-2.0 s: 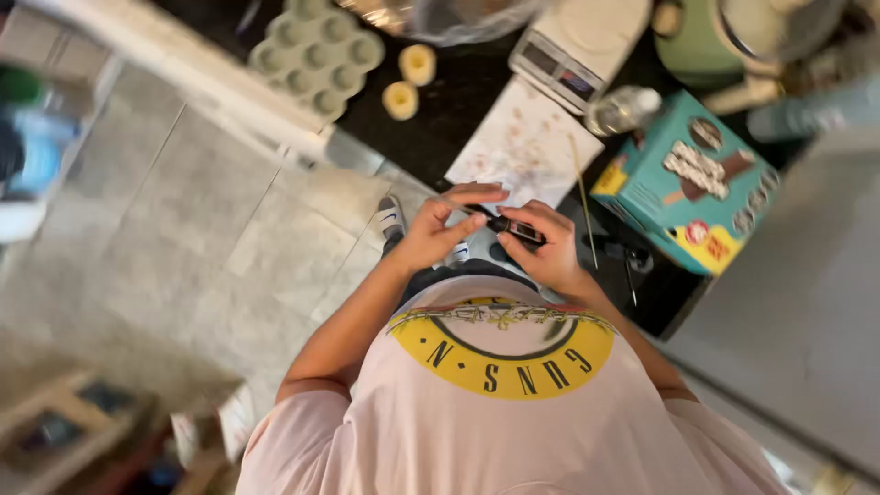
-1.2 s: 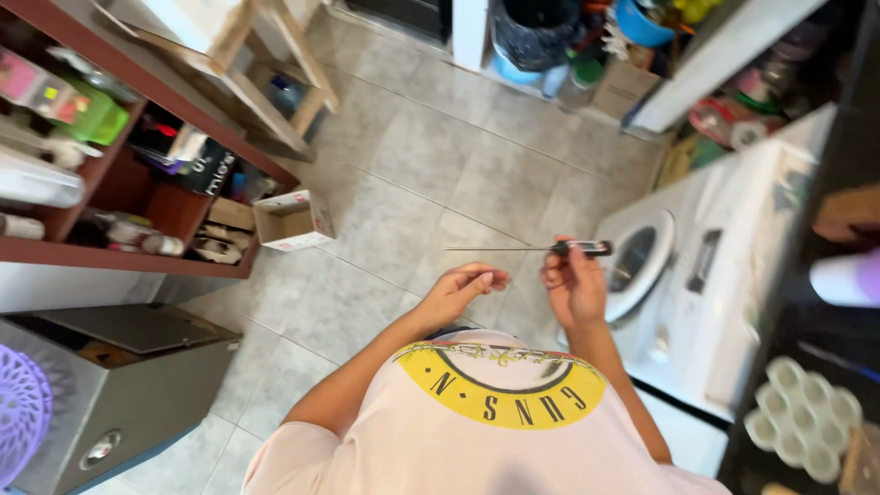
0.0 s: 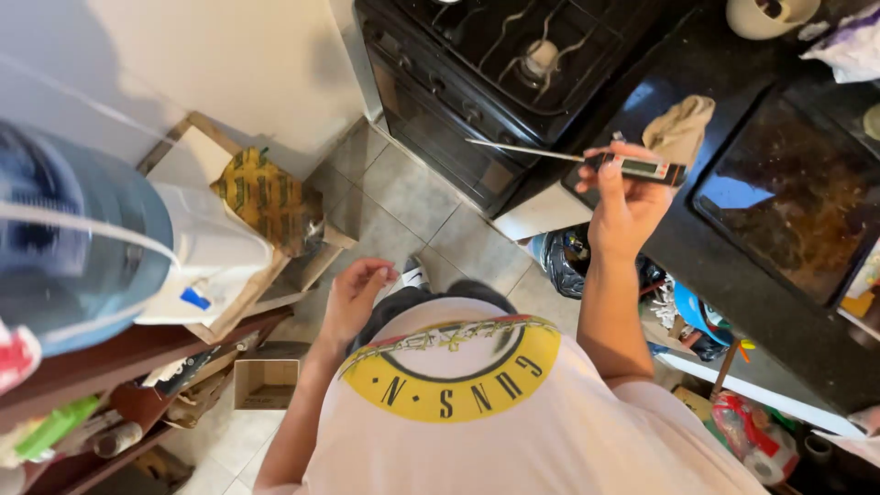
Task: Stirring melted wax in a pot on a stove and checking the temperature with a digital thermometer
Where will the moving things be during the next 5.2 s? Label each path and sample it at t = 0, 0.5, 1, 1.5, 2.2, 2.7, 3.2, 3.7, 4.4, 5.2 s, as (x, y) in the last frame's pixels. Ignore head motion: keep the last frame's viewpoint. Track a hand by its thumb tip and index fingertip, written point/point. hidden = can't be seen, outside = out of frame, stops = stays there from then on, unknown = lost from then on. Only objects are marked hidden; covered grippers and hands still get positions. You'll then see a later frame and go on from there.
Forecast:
black digital probe thermometer: (616, 165) outside outside outside outside outside outside outside outside outside
left hand: (385, 271)/(391, 266) (410, 81)/(419, 85) (412, 1)/(423, 4) outside outside outside outside/(426, 1) outside outside outside
right hand: (610, 161)/(614, 147) outside outside outside outside outside outside outside outside outside

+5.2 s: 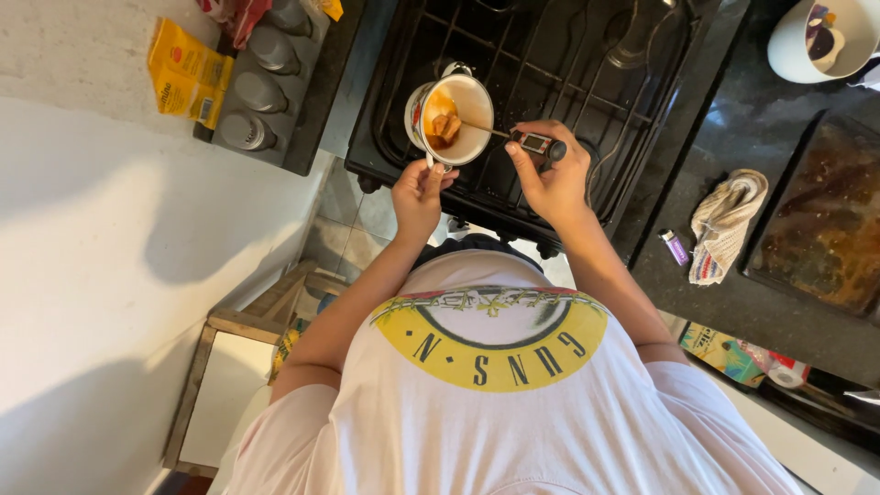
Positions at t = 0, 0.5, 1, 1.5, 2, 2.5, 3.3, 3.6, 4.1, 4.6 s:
black digital probe thermometer: (527, 140) (525, 147) (525, 149) (496, 149) (508, 137) (507, 145) (513, 140) (516, 146) (528, 135) (517, 142)
small white enamel pot: (451, 118) (447, 116) (447, 118) (446, 117) (454, 110) (466, 106) stops
right hand: (512, 143)/(521, 131) (508, 150)/(519, 138) (506, 149)/(516, 138) (478, 153)/(487, 138) (489, 139)/(499, 125) (488, 149)/(498, 133) (496, 141)/(505, 126) (496, 146)/(504, 131) (510, 135)/(519, 121) (497, 146)/(506, 131)

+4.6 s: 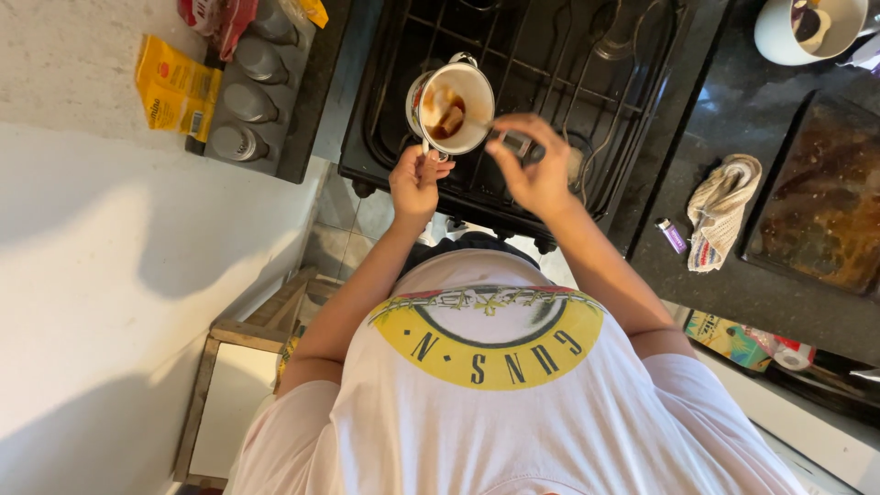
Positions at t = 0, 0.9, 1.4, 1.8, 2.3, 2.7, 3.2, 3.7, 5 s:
black digital probe thermometer: (506, 139) (509, 124) (517, 150) (517, 150) (495, 154) (515, 154) (502, 145) (506, 147) (510, 162)
small white enamel pot: (452, 107) (453, 108) (439, 115) (438, 119) (437, 120) (446, 126) stops
left hand: (432, 152)/(437, 151) (434, 154)/(438, 154) (421, 161)/(429, 162) (427, 163)/(433, 171) stops
right hand: (486, 143)/(494, 128) (491, 127)/(499, 112) (496, 154)/(505, 139) (499, 155)/(506, 140) (478, 159)/(483, 143) (498, 155)/(504, 141) (485, 149)/(493, 134) (494, 149)/(500, 142) (491, 163)/(500, 151)

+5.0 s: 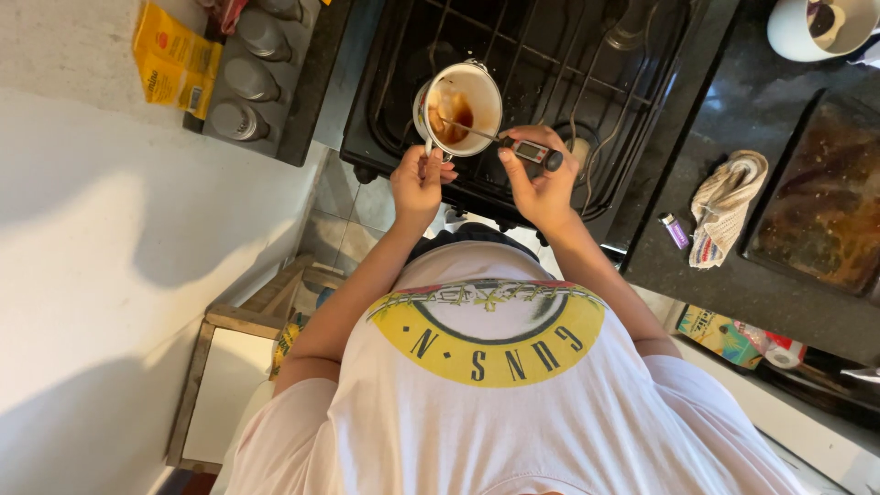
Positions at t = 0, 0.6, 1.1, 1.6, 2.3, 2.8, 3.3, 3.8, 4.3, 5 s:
black digital probe thermometer: (521, 148) (509, 131) (510, 124) (503, 132) (516, 135) (504, 124) (508, 124) (514, 129) (503, 116) (516, 139)
right hand: (502, 149)/(512, 137) (494, 134)/(501, 124) (494, 127)/(500, 114) (486, 135)/(493, 122) (500, 135)/(507, 125) (487, 123)/(495, 110) (488, 125)/(496, 115) (496, 132)/(501, 124) (486, 119)/(494, 103) (499, 137)/(506, 123)

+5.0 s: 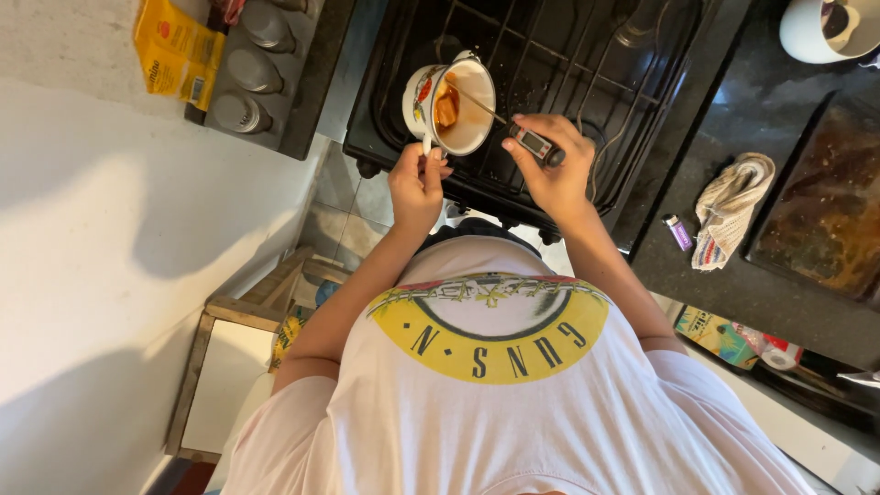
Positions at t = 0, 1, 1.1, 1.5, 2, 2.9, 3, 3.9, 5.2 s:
black digital probe thermometer: (525, 138) (521, 149) (520, 149) (535, 162) (523, 178) (509, 151) (502, 148) (518, 171) (517, 176)
right hand: (508, 135)/(515, 120) (503, 150)/(512, 132) (504, 152)/(512, 134) (515, 161)/(525, 148) (506, 174)/(514, 163) (490, 148)/(501, 131) (483, 147)/(494, 130) (499, 167)/(509, 152) (501, 171)/(511, 160)

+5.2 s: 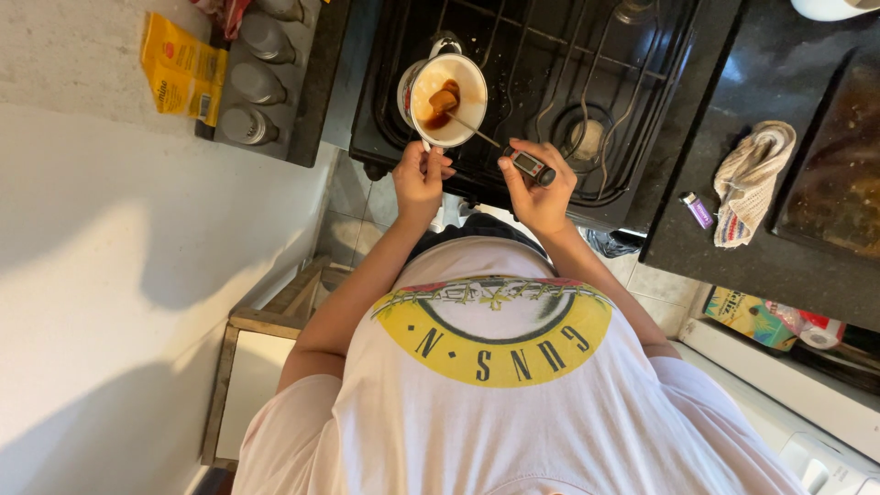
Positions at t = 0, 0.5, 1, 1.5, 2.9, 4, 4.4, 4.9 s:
black digital probe thermometer: (520, 159) (505, 156) (516, 151) (506, 152) (513, 122) (503, 138) (515, 147) (502, 130)
right hand: (503, 156)/(512, 144) (486, 155)/(493, 141) (499, 149)/(505, 137) (489, 150)/(496, 138) (494, 127)/(498, 109) (485, 144)/(489, 124) (498, 147)/(502, 133) (485, 130)/(490, 113)

